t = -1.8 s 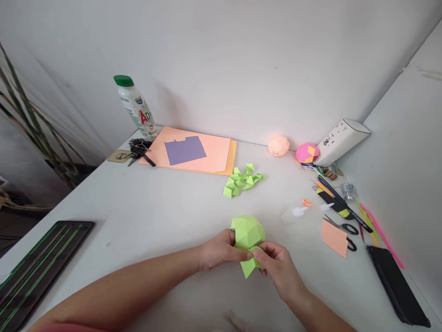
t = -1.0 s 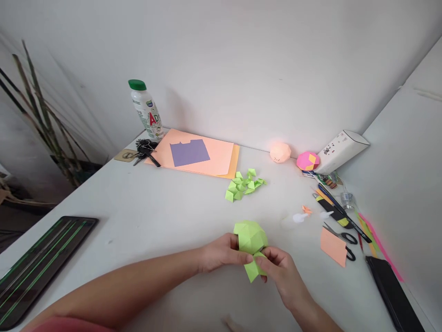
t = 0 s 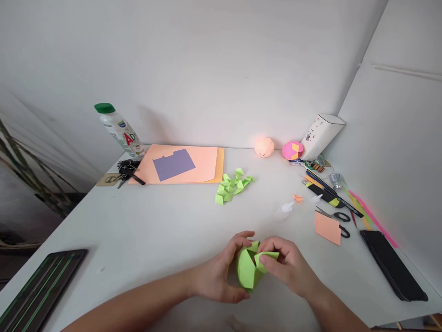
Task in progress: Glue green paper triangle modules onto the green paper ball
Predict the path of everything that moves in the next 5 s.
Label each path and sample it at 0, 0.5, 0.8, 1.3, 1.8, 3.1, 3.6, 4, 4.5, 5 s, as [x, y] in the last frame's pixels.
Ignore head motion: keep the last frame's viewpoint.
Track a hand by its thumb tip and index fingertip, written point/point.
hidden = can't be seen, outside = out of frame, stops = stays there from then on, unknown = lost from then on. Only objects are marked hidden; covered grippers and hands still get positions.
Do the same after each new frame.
green faceted paper ball: [251, 266] [248, 267] [248, 267] [248, 267] [247, 264] [248, 260] [247, 260] [248, 261] [248, 262] [249, 242]
left hand: [243, 301]/[254, 245] [236, 284]/[256, 247] [237, 282]/[256, 248] [239, 281]/[256, 246] [236, 278]/[257, 245] [234, 258]/[248, 238] [237, 258]/[250, 240] [240, 259]/[253, 241] [241, 260]/[255, 242] [226, 256]/[234, 228]
right hand: [260, 255]/[268, 263] [254, 261]/[258, 266] [255, 261]/[258, 265] [255, 262]/[258, 266] [255, 264]/[258, 270] [252, 254]/[258, 252] [251, 256]/[259, 255] [250, 257]/[260, 253] [249, 257]/[259, 254] [256, 244]/[265, 248]

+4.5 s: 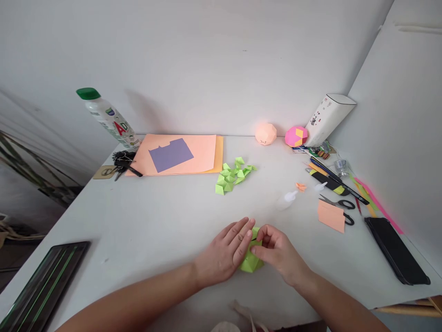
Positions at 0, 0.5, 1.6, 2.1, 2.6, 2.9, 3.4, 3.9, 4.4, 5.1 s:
green faceted paper ball: [251, 252] [252, 232] [244, 231] [243, 233] [258, 233] [256, 259] [261, 281] [261, 271] [254, 264] [253, 256]
left hand: [243, 249]/[257, 233] [228, 245]/[236, 218] [250, 250]/[256, 241] [250, 254]/[257, 240] [233, 222]/[253, 225] [243, 249]/[250, 219] [250, 262]/[255, 244] [250, 258]/[249, 256] [246, 249]/[243, 251] [244, 241]/[247, 245]
right hand: [251, 247]/[261, 243] [258, 234]/[268, 237] [251, 239]/[261, 230] [249, 241]/[260, 230] [265, 243]/[268, 214] [260, 265]/[250, 232] [260, 261]/[252, 244] [255, 242]/[253, 237] [255, 242]/[252, 236] [278, 206]/[282, 195]

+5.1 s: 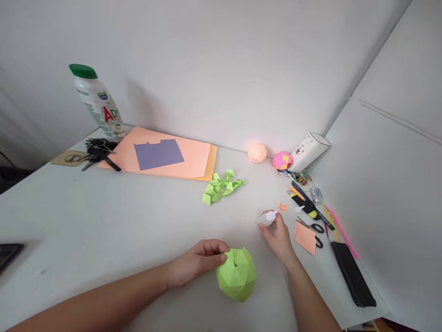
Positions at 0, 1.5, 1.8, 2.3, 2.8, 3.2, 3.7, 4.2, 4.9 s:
green faceted paper ball: [236, 273] [234, 282] stops
small translucent glue bottle: [267, 219] [258, 249] [259, 251] [255, 256] [254, 259] [257, 259] [254, 256] [253, 257] [255, 250]
left hand: [228, 256]/[230, 261] [229, 264]/[230, 268] stops
right hand: [262, 223]/[266, 212] [263, 258]/[259, 236] [264, 264]/[259, 238] [260, 275]/[256, 243] [258, 281]/[254, 246] [258, 277]/[254, 244] [257, 276]/[253, 244] [258, 278]/[254, 245] [260, 264]/[254, 240]

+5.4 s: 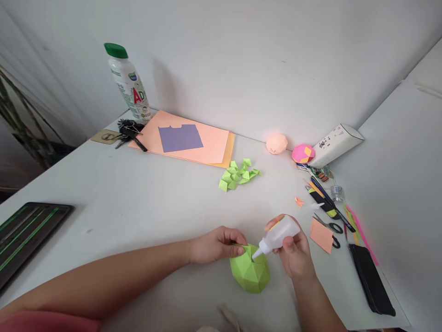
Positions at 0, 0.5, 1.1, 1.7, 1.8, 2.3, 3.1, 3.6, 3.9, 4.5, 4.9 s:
green faceted paper ball: [250, 268] [250, 268] [253, 266] [250, 274] [249, 275] [250, 278] [249, 282] [248, 284] [248, 284] [247, 283] [245, 281]
small translucent glue bottle: [278, 234] [282, 230] [281, 212] [285, 211] stops
left hand: [247, 252]/[245, 255] [247, 251]/[245, 255] [241, 257]/[243, 256] [243, 259]/[244, 260] [243, 259]/[244, 261] [243, 261]/[243, 263] [243, 265]/[244, 266] [243, 265]/[244, 267] [244, 265]/[244, 267] [244, 264]/[253, 246] [244, 262]/[253, 243]
right hand: [288, 238]/[275, 224] [293, 225]/[282, 218] [276, 214]/[283, 219] [252, 247]/[251, 246] [252, 249]/[252, 246] [255, 251]/[251, 252] [253, 256]/[247, 253] [253, 258]/[252, 258] [253, 256]/[251, 258] [251, 257]/[249, 258] [246, 257]/[244, 256]

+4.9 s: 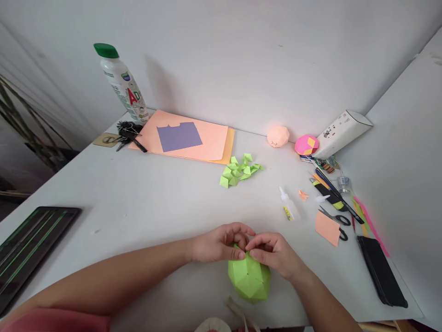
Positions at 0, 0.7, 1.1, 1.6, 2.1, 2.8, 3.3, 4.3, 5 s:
green faceted paper ball: [249, 276] [249, 275] [249, 262] [254, 242] [249, 250] [248, 252] [248, 253] [250, 251] [258, 257]
left hand: [247, 258]/[256, 238] [246, 258]/[254, 240] [245, 248]/[252, 229] [243, 235]/[246, 217] [251, 250]/[251, 225] [251, 253]/[253, 227] [252, 262]/[255, 230] [243, 233]/[250, 222] [241, 261]/[242, 254]
right hand: [249, 252]/[247, 251] [248, 252]/[248, 250] [256, 239]/[250, 234] [264, 250]/[257, 219] [256, 256]/[251, 225] [255, 258]/[249, 230] [256, 255]/[249, 230] [262, 244]/[257, 229] [271, 237]/[263, 231]

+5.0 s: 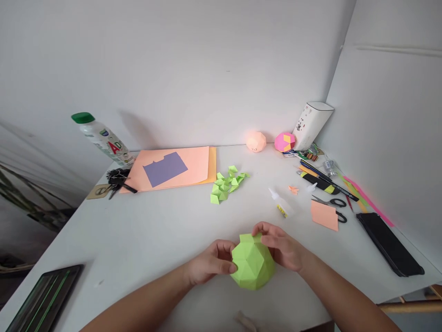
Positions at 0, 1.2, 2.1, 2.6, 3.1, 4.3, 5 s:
green faceted paper ball: [253, 263] [246, 278] [244, 276] [246, 250] [243, 244] [250, 248] [254, 249]
left hand: [236, 271]/[239, 264] [236, 273]/[234, 269] [238, 263]/[239, 257] [238, 251]/[252, 235] [238, 252]/[244, 227] [242, 260]/[249, 229] [242, 257]/[250, 230]
right hand: [260, 240]/[255, 236] [252, 264]/[257, 257] [247, 267]/[254, 262] [255, 247]/[257, 239] [254, 255]/[265, 261] [251, 253]/[257, 257] [257, 235]/[268, 256]

